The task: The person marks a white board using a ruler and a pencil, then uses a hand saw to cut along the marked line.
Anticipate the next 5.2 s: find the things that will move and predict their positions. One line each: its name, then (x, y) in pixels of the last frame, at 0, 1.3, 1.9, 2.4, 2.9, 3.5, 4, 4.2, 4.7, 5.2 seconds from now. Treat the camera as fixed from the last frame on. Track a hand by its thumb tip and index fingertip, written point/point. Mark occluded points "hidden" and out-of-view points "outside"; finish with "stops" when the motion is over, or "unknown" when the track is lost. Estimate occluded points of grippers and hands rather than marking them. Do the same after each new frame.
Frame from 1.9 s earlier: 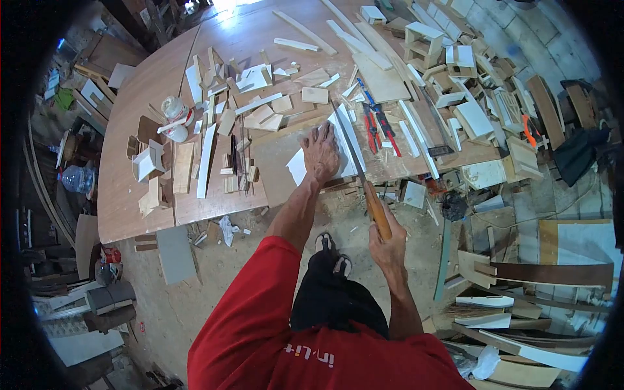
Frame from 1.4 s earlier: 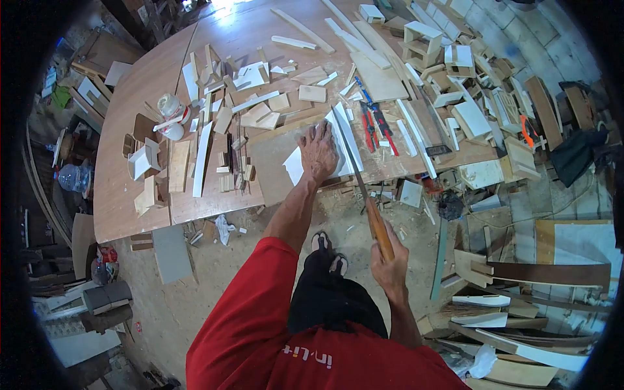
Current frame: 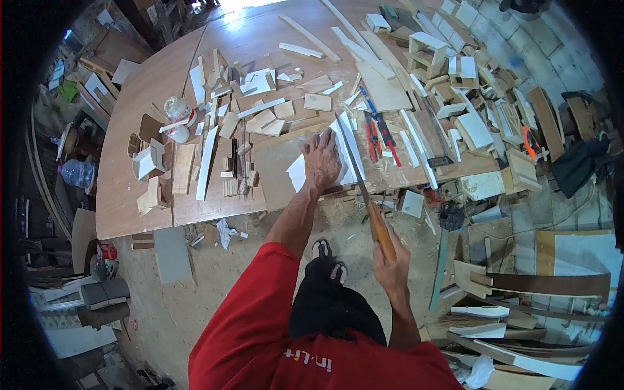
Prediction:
right hand: (379, 245)/(386, 220) (381, 248)/(385, 223) (379, 251)/(386, 226) (375, 232)/(381, 211) (372, 232)/(378, 210) (382, 246)/(391, 223) (372, 231)/(376, 210) (378, 253)/(386, 231) (373, 233)/(377, 211) (382, 247)/(385, 222)

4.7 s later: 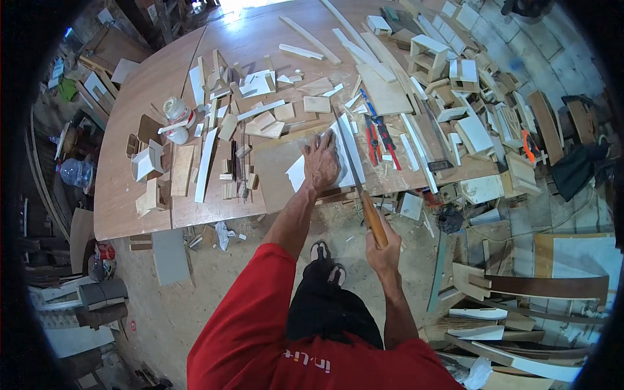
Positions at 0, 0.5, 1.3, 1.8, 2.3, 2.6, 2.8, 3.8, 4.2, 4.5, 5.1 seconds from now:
hand saw with wooden handle: (360, 186) (363, 196) (369, 205) (360, 185) (365, 200) (363, 191) (366, 195) (369, 198) (366, 194) (364, 199) (365, 207)
right hand: (373, 238)/(377, 216) (382, 251)/(386, 227) (382, 254)/(390, 231) (372, 231)/(379, 206) (380, 255)/(387, 232) (376, 246)/(383, 225) (381, 248)/(390, 224) (385, 252)/(390, 226) (381, 248)/(389, 224) (375, 256)/(383, 234) (375, 261)/(385, 241)

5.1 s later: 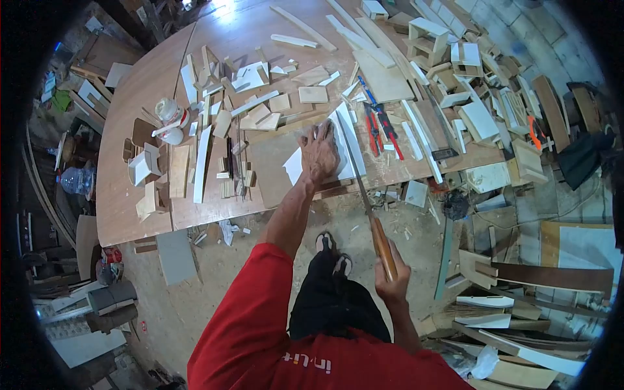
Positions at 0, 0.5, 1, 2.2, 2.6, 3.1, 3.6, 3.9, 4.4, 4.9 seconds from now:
hand saw with wooden handle: (367, 202) (364, 192) (370, 209) (366, 197) (368, 201) (365, 196) (365, 190) (367, 194) (367, 203) (362, 190)

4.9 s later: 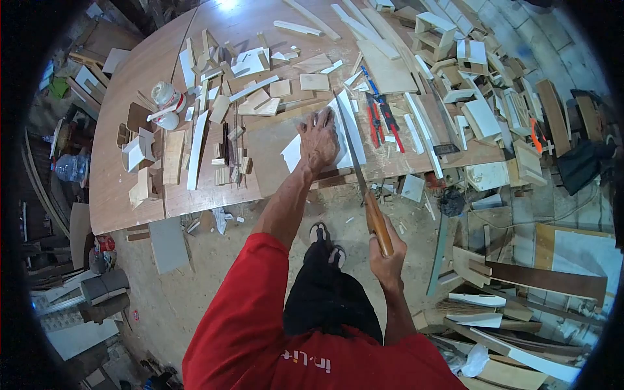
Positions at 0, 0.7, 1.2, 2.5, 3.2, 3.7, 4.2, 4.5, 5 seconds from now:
hand saw with wooden handle: (362, 181) (367, 192) (367, 188) (376, 198) (369, 187) (368, 181) (366, 182) (366, 177) (372, 200)
right hand: (375, 244)/(383, 221) (378, 252)/(386, 230) (381, 250)/(389, 229) (389, 260)/(400, 234) (387, 247)/(394, 221) (385, 235)/(391, 209) (383, 237)/(387, 211) (378, 234)/(385, 210) (386, 256)/(394, 230)

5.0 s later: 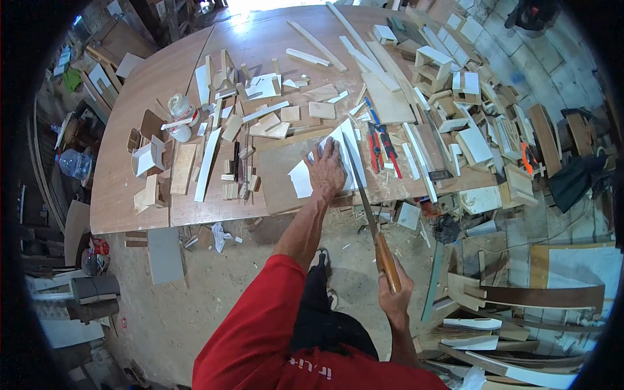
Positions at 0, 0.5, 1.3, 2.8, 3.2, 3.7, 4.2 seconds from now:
hand saw with wooden handle: (371, 219) (366, 198) (375, 224) (376, 224) (368, 216) (372, 216) (376, 221)
right hand: (383, 271)/(392, 247) (379, 251)/(384, 228) (388, 276)/(394, 252) (388, 282)/(398, 258) (383, 272)/(390, 250) (387, 277)/(394, 255) (389, 276)/(397, 253)

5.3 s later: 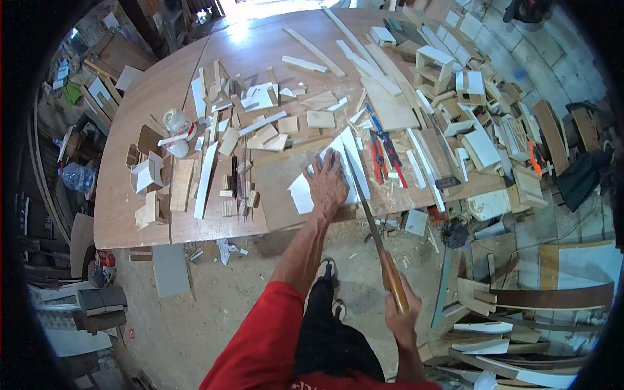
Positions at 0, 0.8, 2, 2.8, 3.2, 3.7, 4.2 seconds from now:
hand saw with wooden handle: (375, 235) (379, 241) (375, 241) (375, 237) (382, 261) (379, 251) (373, 238)
right hand: (389, 295)/(398, 272) (393, 298)/(401, 275) (387, 302)/(395, 279) (390, 304)/(400, 282) (393, 318)/(401, 295) (390, 311)/(400, 290) (389, 306)/(398, 282)

